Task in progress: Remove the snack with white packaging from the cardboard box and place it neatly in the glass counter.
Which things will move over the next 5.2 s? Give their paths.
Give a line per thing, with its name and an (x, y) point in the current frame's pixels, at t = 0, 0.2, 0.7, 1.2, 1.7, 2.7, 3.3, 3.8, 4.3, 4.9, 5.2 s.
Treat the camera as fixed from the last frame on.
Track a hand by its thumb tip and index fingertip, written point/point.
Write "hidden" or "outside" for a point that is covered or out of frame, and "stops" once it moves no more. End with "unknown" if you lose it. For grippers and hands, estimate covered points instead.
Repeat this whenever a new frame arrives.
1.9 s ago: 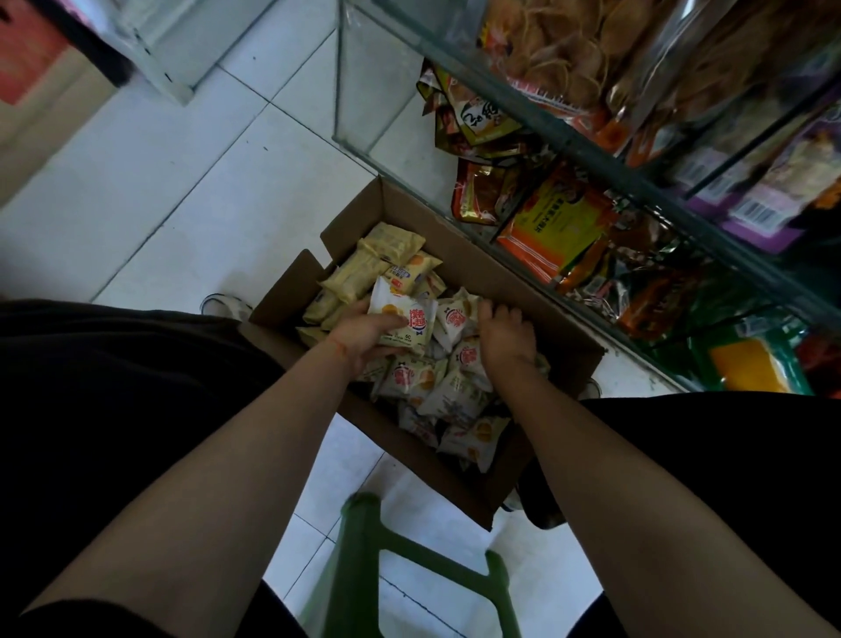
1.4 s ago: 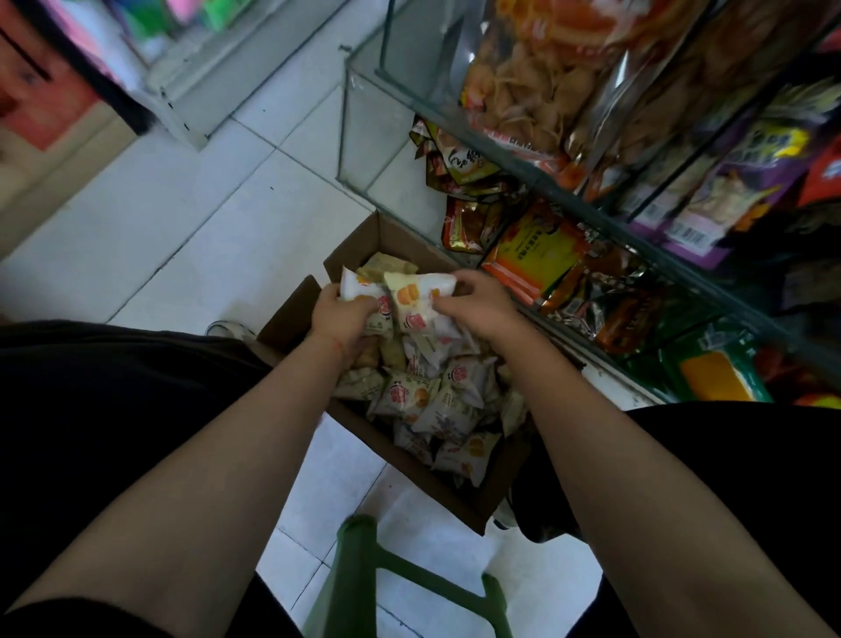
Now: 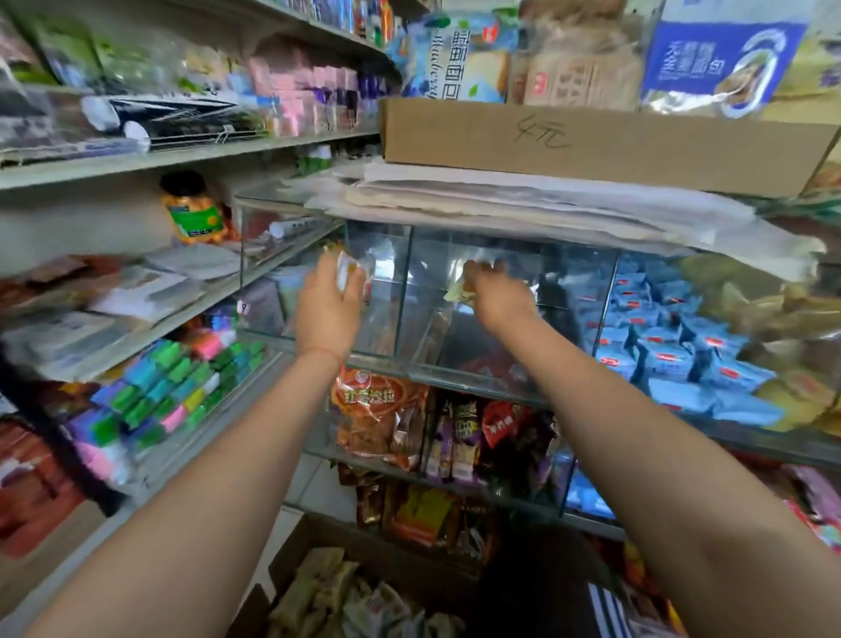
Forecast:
white snack packet: (348, 272) (380, 277) (388, 295) (375, 290) (441, 318) (509, 284) (514, 276) (529, 277) stops
white snack packet: (463, 285) (454, 280) (445, 274) (444, 276) (444, 276) (444, 276) (444, 276) (444, 276) (457, 278) (464, 278) (467, 280)
left hand: (358, 269)/(345, 263) (391, 275)/(390, 282) (386, 274)/(388, 283) (372, 267)/(356, 276) (408, 277)/(416, 291) (470, 338)/(459, 347) (469, 336)/(457, 348) (471, 336)/(458, 348) (468, 333)/(454, 350) (467, 331)/(455, 345) (463, 329)/(456, 344)
right hand: (489, 298)/(471, 270) (470, 283)/(465, 272) (472, 303)/(454, 286) (457, 276)/(449, 279) (427, 307)/(428, 307) (524, 278)/(531, 269) (509, 308)/(515, 271) (499, 311)/(515, 278) (462, 314)/(457, 289) (466, 315)/(459, 293) (469, 301)/(468, 312)

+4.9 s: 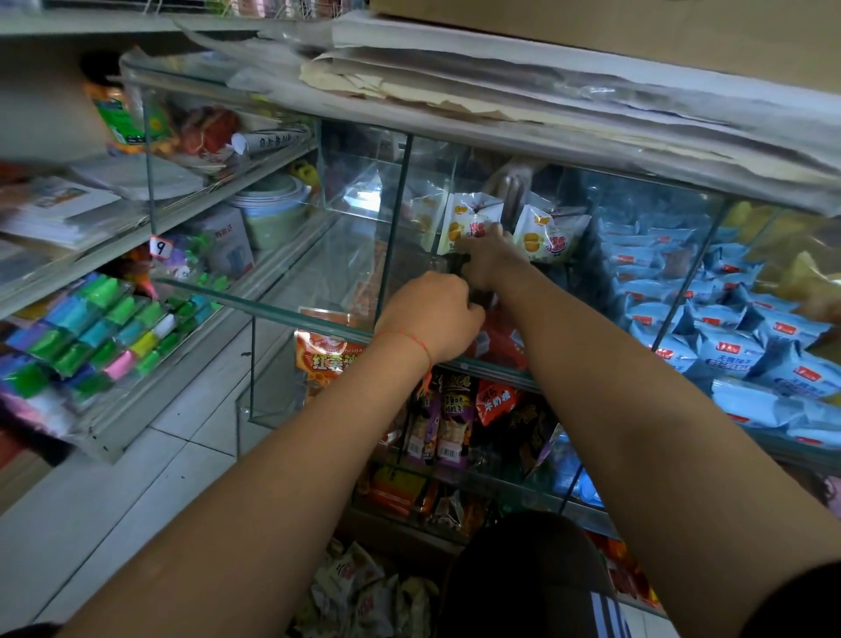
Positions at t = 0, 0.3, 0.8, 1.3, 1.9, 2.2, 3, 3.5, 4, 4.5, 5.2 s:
white snack packet: hidden hidden hidden hidden (332, 590) (271, 620) (265, 566) (277, 539) (373, 334) (473, 285) (475, 301)
white snack packet: hidden hidden hidden hidden hidden hidden (319, 604) (293, 517) (471, 356) (521, 251) (471, 232)
left hand: (474, 298)/(456, 314) (475, 303)/(463, 322) (301, 557)/(285, 567) (311, 633)/outside (309, 603)/(309, 618) (293, 588)/(258, 597) (278, 569)/(265, 562) (276, 483)/(309, 473) (469, 361)/(419, 314) (475, 296)/(474, 260) (477, 311)/(467, 298)
right hand: (468, 270)/(461, 241) (478, 256)/(474, 269) (330, 533)/(338, 543) outside/(364, 611) (319, 628)/(342, 606) (315, 618)/(300, 614) (318, 601)/(328, 576) (286, 441)/(292, 414) (422, 317)/(473, 308) (517, 261)/(562, 215) (467, 269)/(457, 245)

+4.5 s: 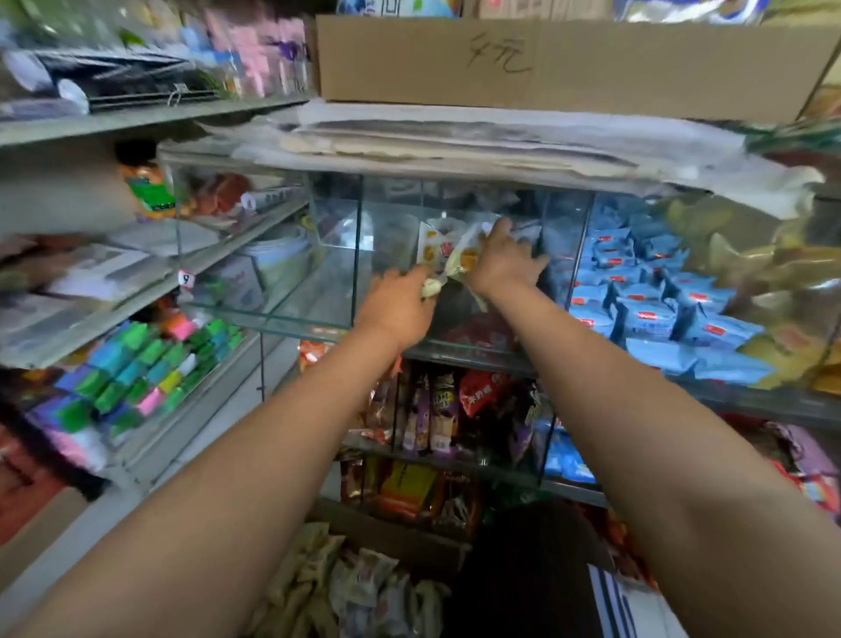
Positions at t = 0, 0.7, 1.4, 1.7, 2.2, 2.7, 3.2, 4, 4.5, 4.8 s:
white snack packet: (431, 285) (435, 299) (433, 285) (427, 293) (431, 281) (498, 243) (496, 247) hidden hidden hidden
white snack packet: (464, 254) (436, 248) (428, 247) (436, 252) stops
left hand: (432, 293)/(431, 266) (438, 307)/(432, 299) (434, 289)/(417, 278) (418, 271)/(401, 272) (423, 275)/(413, 274) (435, 293)/(421, 277) (443, 296)/(424, 289) (434, 324)/(419, 342) (330, 553)/(317, 556) (329, 602)/(319, 618)
right hand: (471, 266)/(504, 225) (438, 280)/(429, 262) (447, 256)/(442, 251) (470, 237)/(461, 247) (435, 289)/(446, 266) (510, 236)/(508, 228) (485, 275)/(494, 248) (456, 256)/(458, 249) (368, 530)/(368, 530) (391, 608)/(401, 584)

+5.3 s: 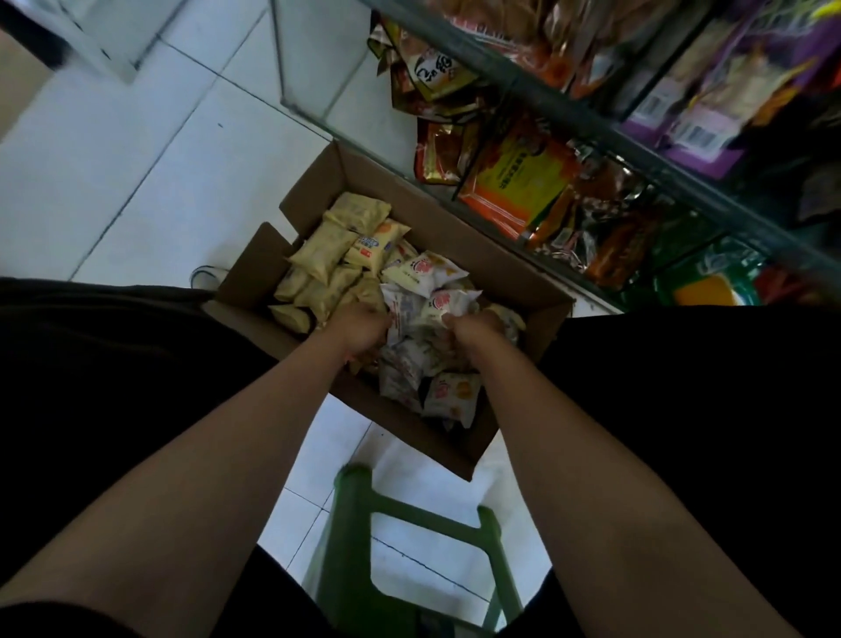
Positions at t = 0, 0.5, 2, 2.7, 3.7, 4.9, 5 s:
white snack packet: (445, 310) (367, 295) (246, 168) (260, 148) hidden hidden hidden
white snack packet: (423, 274) (424, 274) (332, 134) (351, 81) hidden hidden hidden
left hand: (386, 317)/(383, 331) (368, 277)/(360, 279) (275, 98)/(284, 108) (205, 36)/(218, 48) unknown
right hand: (439, 316)/(459, 324) (425, 308)/(423, 290) (302, 184)/(325, 45) (311, 84)/outside unknown

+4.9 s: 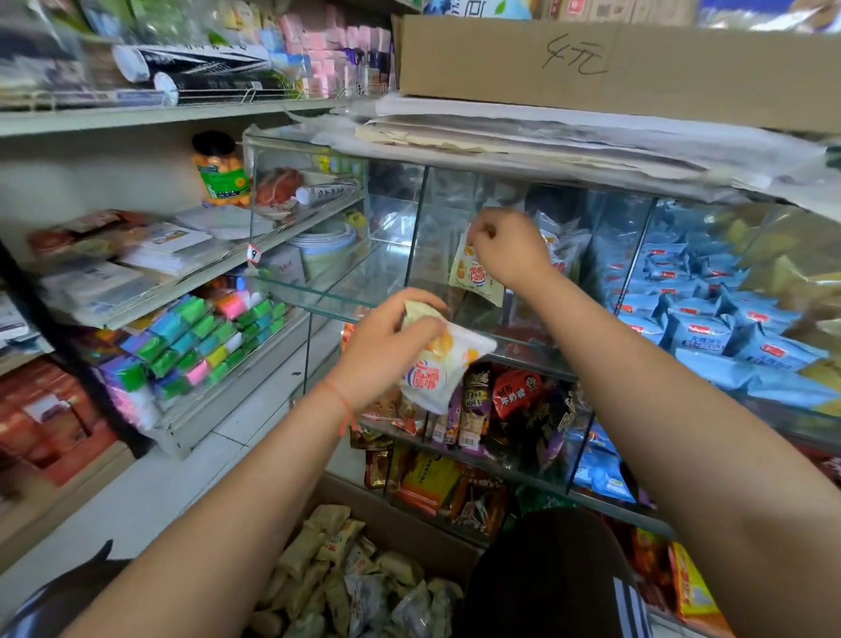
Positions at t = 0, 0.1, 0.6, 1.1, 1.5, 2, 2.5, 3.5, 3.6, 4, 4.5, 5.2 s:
white snack packet: (440, 359) (423, 311) (489, 241) (539, 263) (543, 265) (545, 271) stops
white snack packet: hidden hidden hidden hidden hidden hidden hidden (343, 547) (335, 546) (342, 569) (312, 535) (282, 458)
white snack packet: outside outside outside outside outside outside outside outside outside outside (364, 538) (313, 458)
left hand: (437, 317)/(442, 304) (402, 274)/(414, 277) (466, 251)/(464, 265) (482, 314)/(468, 327) (479, 315)/(464, 329) (482, 313)/(469, 322) (348, 536)/(331, 539) (351, 544)/(359, 561) (347, 544)/(346, 560) (352, 561)/(346, 574) (309, 517)/(337, 524) (283, 432)/(316, 438)
right hand: (484, 233)/(472, 240) (464, 232)/(454, 244) (478, 237)/(486, 239) (547, 257)/(556, 237) (539, 274)/(549, 245) (509, 233)/(520, 226) (372, 491)/(382, 501) (348, 550)/(352, 557) (353, 552)/(345, 566) outside (366, 535)/(372, 509) (331, 485)/(319, 444)

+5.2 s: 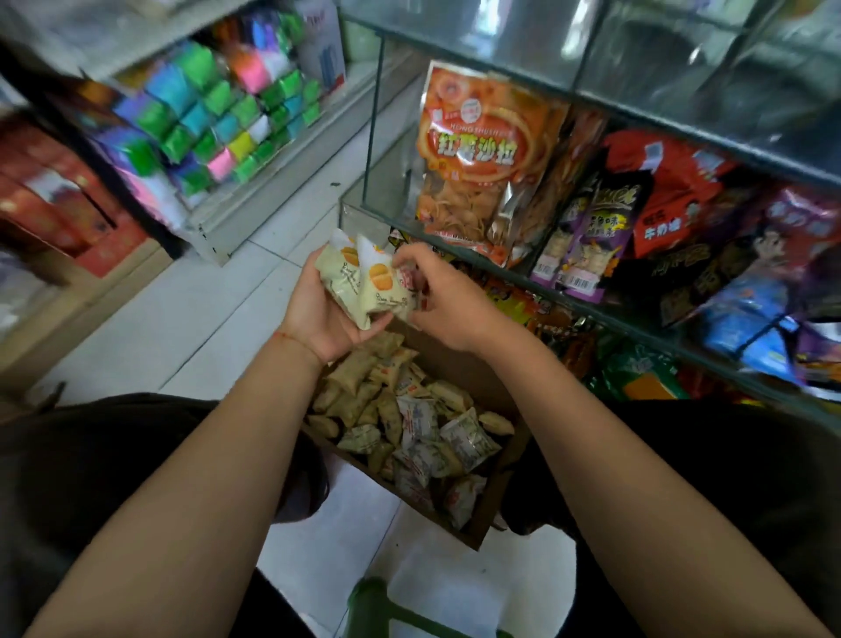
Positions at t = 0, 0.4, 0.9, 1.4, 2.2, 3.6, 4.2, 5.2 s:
white snack packet: (342, 276) (430, 31) (670, 138) (662, 145) (702, 97) outside outside hidden
white snack packet: (384, 280) outside outside outside outside outside outside hidden
left hand: (342, 242)/(385, 256) outside/(508, 24) (705, 144)/outside (686, 155)/(681, 39) (793, 49)/(709, 41) (814, 46)/(751, 52) (474, 257)/(451, 268) (381, 440)/(381, 423)
right hand: (406, 316)/(391, 263) (552, 79)/outside outside (714, 4)/outside outside outside (504, 194)/(511, 204) (413, 440)/(400, 413)

